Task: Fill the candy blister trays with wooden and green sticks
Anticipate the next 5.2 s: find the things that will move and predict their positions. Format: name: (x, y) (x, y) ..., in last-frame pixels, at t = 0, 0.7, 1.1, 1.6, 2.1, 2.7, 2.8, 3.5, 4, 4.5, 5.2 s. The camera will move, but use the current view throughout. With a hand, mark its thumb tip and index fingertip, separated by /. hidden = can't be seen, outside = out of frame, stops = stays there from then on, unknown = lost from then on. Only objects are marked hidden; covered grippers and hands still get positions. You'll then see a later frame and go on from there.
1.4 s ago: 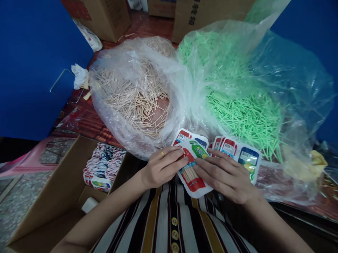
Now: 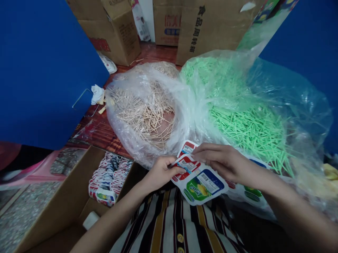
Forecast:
red and green twin candy pack: (198, 180) (188, 177) (183, 172) (174, 159) (183, 150) (198, 154) (199, 154) (195, 154) stops
left hand: (186, 171)/(183, 172) (179, 170)/(178, 173) (174, 168)/(174, 167) (166, 159)/(167, 156) (184, 152)/(182, 150) (203, 151)/(198, 148) (204, 152)/(199, 149) (198, 151)/(192, 152) (201, 153)/(196, 152) stops
right hand: (206, 161)/(191, 161) (190, 159)/(189, 165) (180, 154)/(180, 158) (173, 130)/(175, 125) (191, 144)/(192, 148) (206, 144)/(208, 150) (207, 145)/(209, 150) (249, 125)/(244, 127) (225, 112)/(227, 114) (212, 108)/(213, 105) (233, 113)/(232, 112)

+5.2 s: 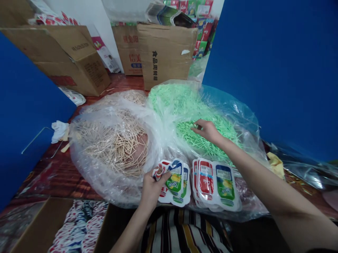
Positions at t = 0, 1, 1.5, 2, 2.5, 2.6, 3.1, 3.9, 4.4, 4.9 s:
red and green twin candy pack: (168, 175) (170, 174) (173, 173) (167, 172) (161, 177) (158, 178) (140, 186) (158, 182) (157, 176) (159, 179)
bunch of green sticks: (198, 126) (199, 132) (187, 142) (177, 151) hidden hidden hidden hidden hidden hidden
single green stick: hidden hidden hidden hidden hidden hidden hidden hidden (187, 127) (170, 147)
left hand: (171, 173)/(168, 173) (172, 170)/(169, 171) (175, 170)/(173, 167) (170, 169)/(167, 167) (165, 172)/(162, 173) (162, 175)/(159, 176) (140, 184)/(141, 183) (160, 180)/(159, 178) (159, 175)/(158, 172) (161, 176)/(158, 176)
right hand: (193, 128)/(194, 127) (197, 124)/(199, 131) (185, 141)/(182, 143) (174, 153)/(170, 148) (168, 171)/(158, 157) (166, 170)/(157, 155) (134, 143)/(133, 142) (188, 132)/(184, 130) (184, 128)/(186, 130) (170, 145)/(170, 146)

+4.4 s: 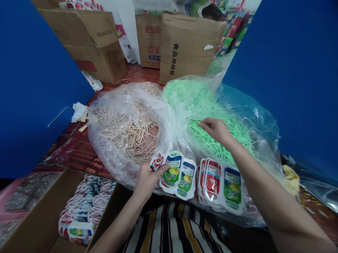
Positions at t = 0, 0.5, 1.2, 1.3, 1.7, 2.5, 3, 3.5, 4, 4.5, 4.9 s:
red and green twin candy pack: (167, 167) (171, 170) (170, 168) (170, 168) (170, 164) (172, 158) (170, 158) (171, 161) (215, 176) (217, 177) (223, 183)
red and green twin candy pack: (181, 179) (181, 179) (181, 179) (181, 179) (181, 179) (181, 179) (181, 179) (181, 179) (181, 179) (178, 175) (174, 176)
single green stick: (201, 124) (187, 140) hidden hidden hidden hidden hidden hidden hidden hidden hidden
left hand: (170, 165)/(167, 163) (171, 167)/(168, 167) (169, 166)/(165, 166) (168, 165)/(164, 166) (168, 164)/(165, 163) (165, 161)/(164, 156) (165, 165)/(163, 158) (165, 173)/(162, 167) (201, 181)/(198, 174) (171, 167)/(164, 166) (166, 165)/(163, 170)
right hand: (199, 125)/(200, 127) (188, 137)/(186, 139) (176, 160)/(171, 157) (175, 165)/(170, 157) (176, 164)/(172, 152) (173, 163)/(172, 158) (176, 169)/(175, 161) (174, 173)/(175, 167) (231, 190)/(245, 173) (223, 178)/(228, 169) (188, 162)/(187, 154)

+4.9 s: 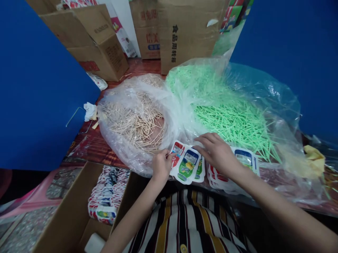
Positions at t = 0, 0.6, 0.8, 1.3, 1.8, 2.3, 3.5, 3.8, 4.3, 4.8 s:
red and green twin candy pack: (183, 162) (181, 161) (181, 158) (177, 162) (161, 167) (160, 165) (159, 164) (156, 163) (156, 160) (156, 158)
bunch of wooden sticks: hidden hidden hidden hidden hidden hidden hidden (152, 130) (154, 130) (153, 122)
left hand: (174, 153)/(172, 158) (172, 153)/(172, 155) (175, 152)/(173, 156) (167, 151)/(170, 155) (147, 155)/(149, 157) (148, 155)/(150, 161) (147, 157)/(150, 160) (145, 156)/(148, 157) (145, 153)/(148, 154) (146, 151)/(149, 153)
right hand: (196, 148)/(194, 141) (183, 145)/(185, 146) (182, 141)/(182, 144) (168, 144)/(174, 148) (148, 129)/(142, 131) (143, 129)/(142, 131) (146, 132)/(150, 132) (150, 134)/(150, 133) (150, 134)/(153, 134) (150, 118)/(152, 122)

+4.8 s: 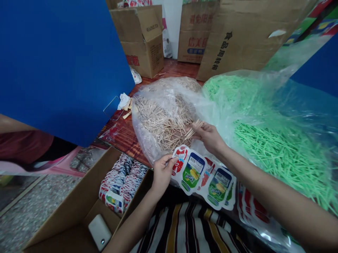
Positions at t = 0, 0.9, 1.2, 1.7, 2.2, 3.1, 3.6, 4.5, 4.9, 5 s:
red and green twin candy pack: (187, 169) (188, 172) (186, 177) (185, 178) (192, 177) (210, 179) (196, 182) (199, 175) (205, 177) (206, 179)
bunch of wooden sticks: (193, 129) (183, 147) (183, 150) (182, 151) hidden hidden hidden hidden hidden hidden
single wooden stick: hidden hidden hidden hidden hidden hidden hidden (202, 143) (206, 149) (204, 152)
left hand: (178, 158)/(179, 160) (178, 161)/(178, 161) (175, 165)/(177, 164) (174, 165)/(176, 165) (181, 164)/(182, 164) (199, 167)/(197, 164) (190, 175)/(186, 172) (188, 165)/(188, 166) (196, 167)/(191, 164) (195, 166)/(192, 164)
right hand: (192, 125)/(190, 129) (182, 151)/(178, 148) (180, 133)/(179, 136) (172, 136)/(172, 136) (188, 149)/(184, 144) (207, 168)/(200, 162) (186, 143)/(184, 146) (206, 143)/(207, 139) (208, 150)/(208, 146) (208, 154)/(207, 150)

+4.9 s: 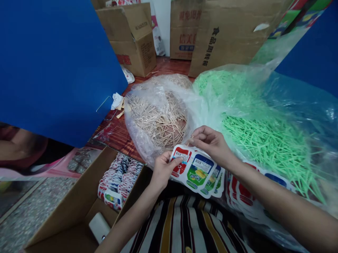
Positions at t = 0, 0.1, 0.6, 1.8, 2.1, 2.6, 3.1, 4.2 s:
red and green twin candy pack: (192, 167) (192, 168) (197, 168) (204, 179) (205, 181) (206, 185) (205, 189) (198, 176)
left hand: (184, 158)/(180, 156) (183, 157)/(181, 156) (192, 163)/(188, 158) (194, 177)/(199, 171) (194, 180)/(201, 170) (194, 178)/(200, 172) (191, 177)/(199, 177) (196, 183)/(193, 176)
right hand: (191, 141)/(193, 137) (191, 144)/(192, 141) (196, 160)/(189, 154) (217, 191)/(206, 187) (218, 191)/(210, 186) (218, 191)/(203, 183) (210, 187)/(200, 181) (203, 172)/(203, 164)

